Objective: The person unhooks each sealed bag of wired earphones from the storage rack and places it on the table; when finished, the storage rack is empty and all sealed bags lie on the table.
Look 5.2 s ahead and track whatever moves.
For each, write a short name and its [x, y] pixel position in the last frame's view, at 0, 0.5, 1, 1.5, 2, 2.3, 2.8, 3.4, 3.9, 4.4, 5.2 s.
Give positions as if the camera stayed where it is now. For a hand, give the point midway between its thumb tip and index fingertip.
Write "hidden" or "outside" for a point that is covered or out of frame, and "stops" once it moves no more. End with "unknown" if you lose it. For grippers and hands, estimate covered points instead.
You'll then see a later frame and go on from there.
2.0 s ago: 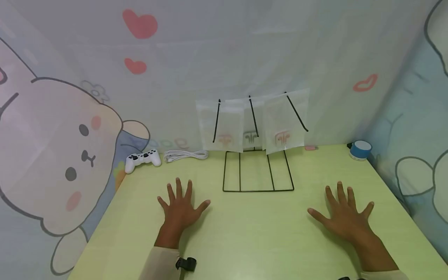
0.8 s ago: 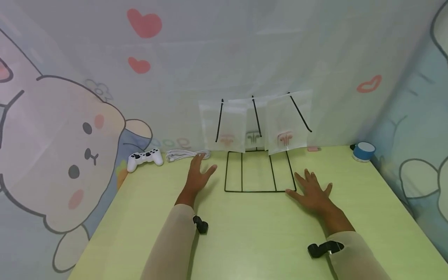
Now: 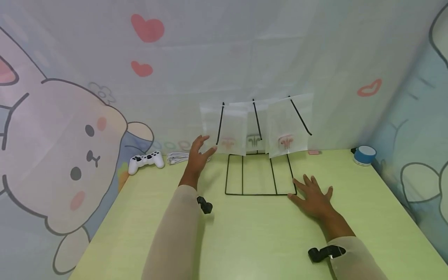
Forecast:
sealed bag of light pink earphones: [225, 128] [225, 128] [225, 134] [225, 138] [220, 141] [219, 143] [216, 148] [214, 154] [213, 159] [212, 165] [209, 173]
left hand: [212, 141] [215, 139] [218, 141] [217, 141] [214, 144] [211, 144] [207, 149] [205, 155] [204, 161] [202, 167] [199, 177]

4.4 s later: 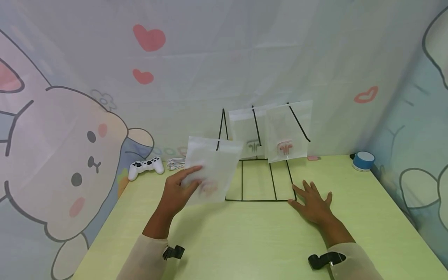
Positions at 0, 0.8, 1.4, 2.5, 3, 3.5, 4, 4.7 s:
sealed bag of light pink earphones: [211, 170] [209, 179] [210, 186] [200, 186] [199, 191] [200, 195] stops
left hand: [202, 173] [199, 182] [200, 184] [192, 180] [193, 185] [194, 189] [195, 190] [198, 182]

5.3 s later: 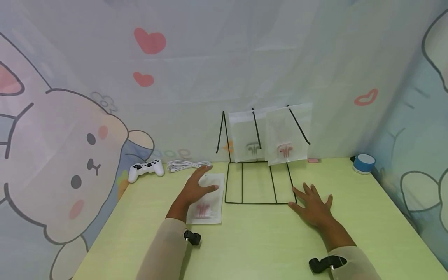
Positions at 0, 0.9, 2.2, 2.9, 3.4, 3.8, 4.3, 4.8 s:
sealed bag of gray earphones: [253, 135] [253, 135] [253, 137] [252, 141] [252, 144] [251, 147] [251, 151] [251, 157]
left hand: [214, 174] [232, 156] [245, 152] [247, 153] [245, 155] [245, 157] [244, 161] [244, 167]

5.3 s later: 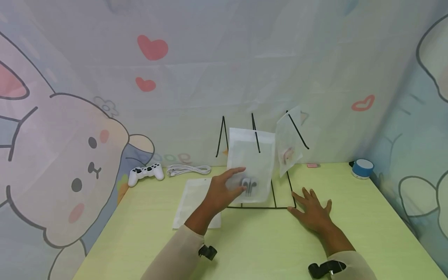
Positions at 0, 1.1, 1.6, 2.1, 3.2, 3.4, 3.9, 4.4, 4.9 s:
sealed bag of gray earphones: [251, 166] [252, 178] [253, 182] [253, 184] [245, 190] [241, 190] [231, 192] [213, 193] [196, 192]
left hand: [243, 176] [242, 189] [243, 194] [242, 196] [236, 196] [232, 195] [224, 194] [205, 193] [190, 193]

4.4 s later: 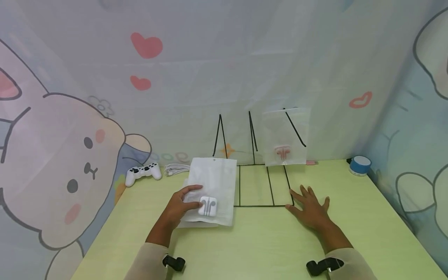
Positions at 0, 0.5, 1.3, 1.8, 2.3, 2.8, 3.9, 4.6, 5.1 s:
sealed bag of gray earphones: [211, 192] [194, 191] [176, 194] [172, 198] [168, 201] [165, 202] stops
left hand: [202, 192] [187, 192] [170, 195] [169, 196] [165, 197] [161, 199] [158, 203] [157, 202] [177, 193]

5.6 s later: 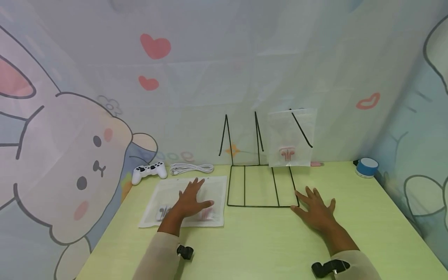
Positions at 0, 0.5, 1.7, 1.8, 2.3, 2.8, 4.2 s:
left hand: [208, 188] [229, 186] [256, 194] stops

